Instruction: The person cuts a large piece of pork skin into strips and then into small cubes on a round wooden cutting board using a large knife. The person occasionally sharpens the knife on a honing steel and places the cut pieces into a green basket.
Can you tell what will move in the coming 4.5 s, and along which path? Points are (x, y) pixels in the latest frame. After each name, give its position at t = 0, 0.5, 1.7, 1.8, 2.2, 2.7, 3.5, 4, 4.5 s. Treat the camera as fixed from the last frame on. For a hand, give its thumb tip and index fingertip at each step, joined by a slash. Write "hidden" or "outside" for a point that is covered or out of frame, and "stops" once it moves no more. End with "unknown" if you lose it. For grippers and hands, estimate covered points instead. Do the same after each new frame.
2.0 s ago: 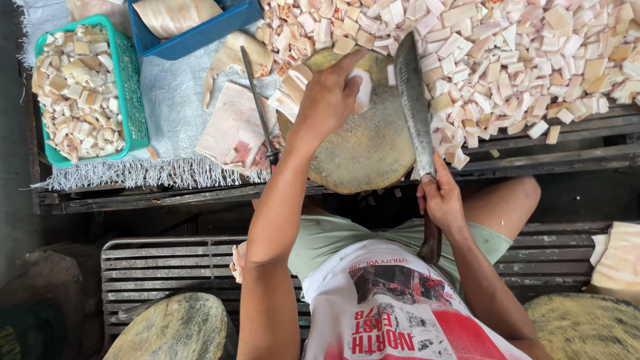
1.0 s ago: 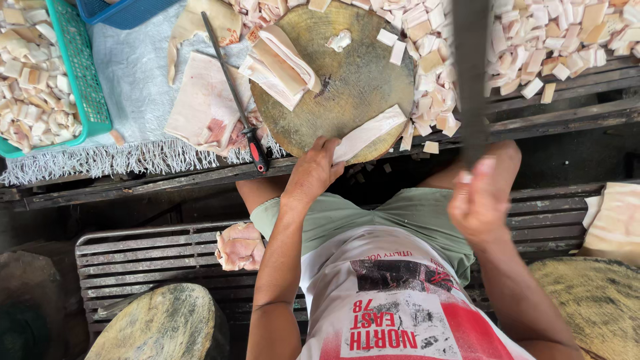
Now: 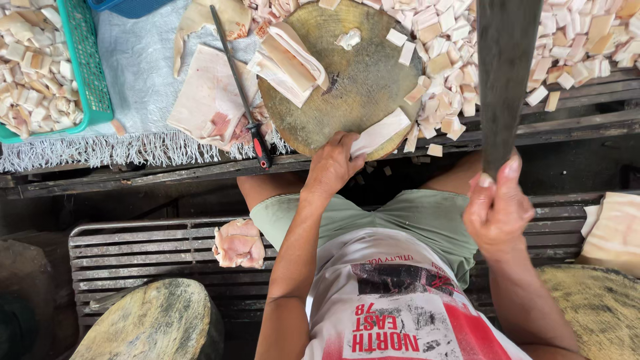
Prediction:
large knife: (505, 75) (521, 75) (388, 106) (399, 102) (394, 113) (388, 116) (446, 83) (482, 56) (472, 60)
pale pork skin strip: (302, 54) (302, 54) (302, 54) (302, 54) (302, 54) (302, 54) (295, 42) (312, 28) (312, 50)
pale pork skin strip: hidden hidden hidden hidden hidden hidden (303, 40) (321, 25) (323, 38)
left hand: (363, 156)/(355, 136) (372, 150)/(362, 132) (385, 143)/(374, 128) (385, 142)/(373, 129) (386, 143)/(374, 128) (378, 143)/(358, 125) (329, 58)/(302, 55) (333, 52)/(314, 50) (305, 40)/(304, 42)
right hand: (486, 179)/(507, 158) (490, 173)/(522, 155) (442, 181)/(443, 149) (442, 184)/(440, 152) (442, 184)/(442, 154) (439, 193)/(442, 164) (480, 161)/(482, 133) (486, 136)/(498, 106) (472, 141)/(487, 105)

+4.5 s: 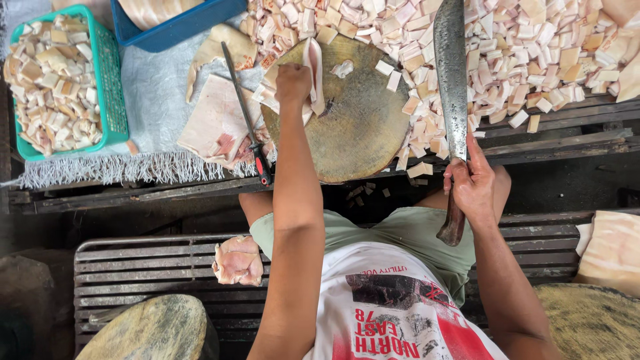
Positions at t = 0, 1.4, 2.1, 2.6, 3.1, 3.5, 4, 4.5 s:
large knife: (452, 90) (394, 121) (446, 91) (424, 96) (568, 169) (397, 120) (381, 124) (373, 136)
pale pork skin strip: (308, 80) (371, 145) (388, 133) (392, 139) (383, 143) (376, 146) (371, 140) (369, 144)
left hand: (302, 72)/(302, 74) (351, 170)/(351, 147) (369, 171)/(359, 141) (382, 156)/(375, 144) (380, 156)/(366, 144) (376, 154)/(362, 144) (369, 160)/(360, 143) (369, 159)/(361, 146)
right hand: (456, 163)/(468, 130) (435, 204)/(430, 168) (464, 192)/(477, 164) (450, 184)/(454, 155) (519, 216)/(568, 201) (437, 202)/(432, 171) (430, 204)/(423, 171) (432, 201)/(424, 176)

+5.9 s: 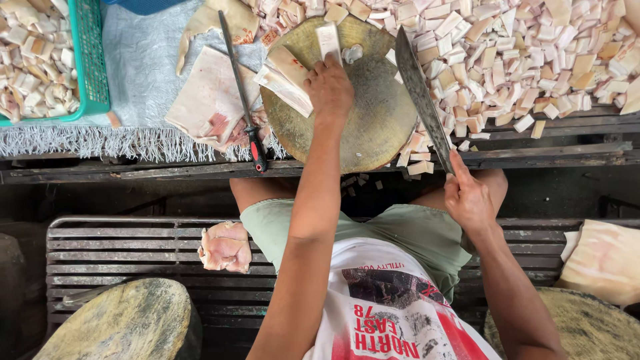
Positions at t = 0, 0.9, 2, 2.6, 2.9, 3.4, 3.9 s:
large knife: (424, 102) (400, 119) (381, 130) (387, 131) (480, 102) (463, 109) (441, 109)
pale pork skin strip: (330, 52) (378, 137) (361, 150) (361, 152) (366, 144) (361, 148) (358, 150)
left hand: (341, 77)/(331, 60) (350, 166)/(359, 143) (336, 177)/(342, 164) (342, 170)/(347, 160) (346, 166)/(353, 155) (345, 165)/(351, 157) (347, 166)/(344, 162)
right hand: (452, 181)/(455, 152) (440, 204)/(437, 170) (424, 210)/(420, 179) (434, 213)/(430, 181) (450, 209)/(472, 189) (443, 211)/(458, 194) (438, 219)/(450, 197)

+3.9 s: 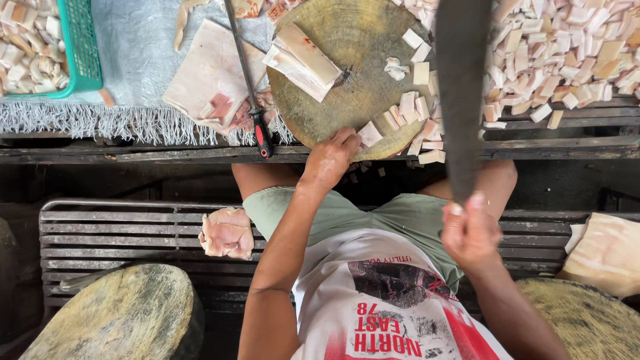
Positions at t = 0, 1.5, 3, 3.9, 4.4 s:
large knife: (462, 90) (437, 79) (529, 87) (397, 113) (390, 116)
tan pork skin strip: (309, 54) (409, 97) (387, 135) (391, 131) (392, 128)
left hand: (357, 150)/(353, 146) (377, 113)/(386, 101) (357, 163)/(366, 152) (370, 149)/(377, 135) (368, 149)/(378, 139)
right hand: (452, 207)/(469, 185) (458, 165)/(466, 132) (486, 196)/(515, 173) (434, 195)/(435, 163) (435, 197)/(438, 167)

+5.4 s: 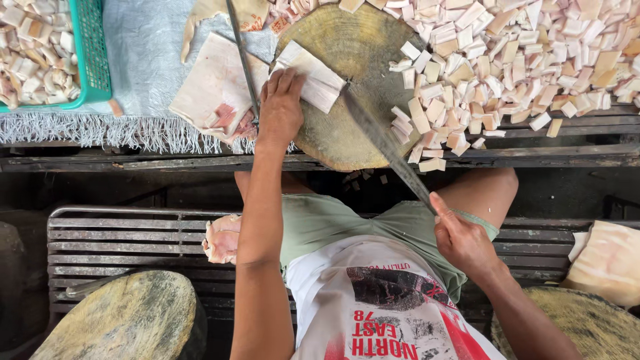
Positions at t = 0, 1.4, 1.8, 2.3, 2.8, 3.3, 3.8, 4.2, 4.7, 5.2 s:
large knife: (388, 150) (418, 95) (510, 85) (492, 81) (457, 85) (422, 96) (394, 106) (528, 96) (431, 88) (393, 106)
pale pork skin strip: (308, 90) (373, 127) (393, 128) (386, 133) (381, 137) (374, 143) (372, 140) (375, 134) (373, 139) (369, 143)
left hand: (295, 98)/(301, 74) (388, 133)/(380, 117) (384, 151)/(377, 123) (377, 154)/(371, 127) (371, 161)/(365, 139) (350, 164)/(358, 147) (354, 162)/(361, 146) (368, 160)/(362, 146) stops
right hand: (440, 223)/(436, 191) (439, 174)/(446, 143) (487, 188)/(514, 168) (487, 189)/(510, 162) (476, 197)/(488, 169) (459, 199)/(469, 166) (439, 201)/(442, 166) (489, 199)/(520, 184) (466, 198)/(474, 168) (439, 205)/(443, 174)

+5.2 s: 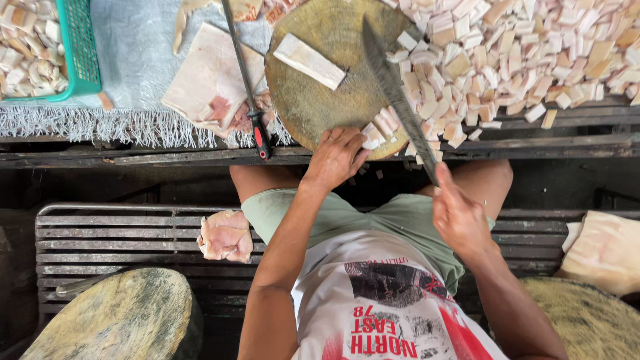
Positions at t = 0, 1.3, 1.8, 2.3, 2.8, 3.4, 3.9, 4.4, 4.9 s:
large knife: (397, 100) (403, 98) (416, 94) (432, 94) (483, 79) (416, 101) (459, 79) (485, 81) (384, 116)
pale pork skin strip: (309, 61) (326, 73) (377, 135) (375, 135) (371, 135) (374, 136) (372, 137) stops
left hand: (367, 154)/(363, 141) (315, 80)/(315, 64) (378, 133)/(378, 114) (358, 138)/(357, 125) (359, 137)/(358, 126) (361, 135)/(361, 130) (361, 135)/(358, 131) (356, 132)/(356, 132) (356, 136)/(356, 137)
right hand: (441, 201)/(446, 169) (445, 174)/(444, 143) (446, 180)/(451, 146) (449, 188)/(455, 161) (457, 189)/(481, 170) (436, 189)/(437, 162) (449, 187)/(474, 176) (469, 190)/(494, 163) (425, 197)/(423, 163)

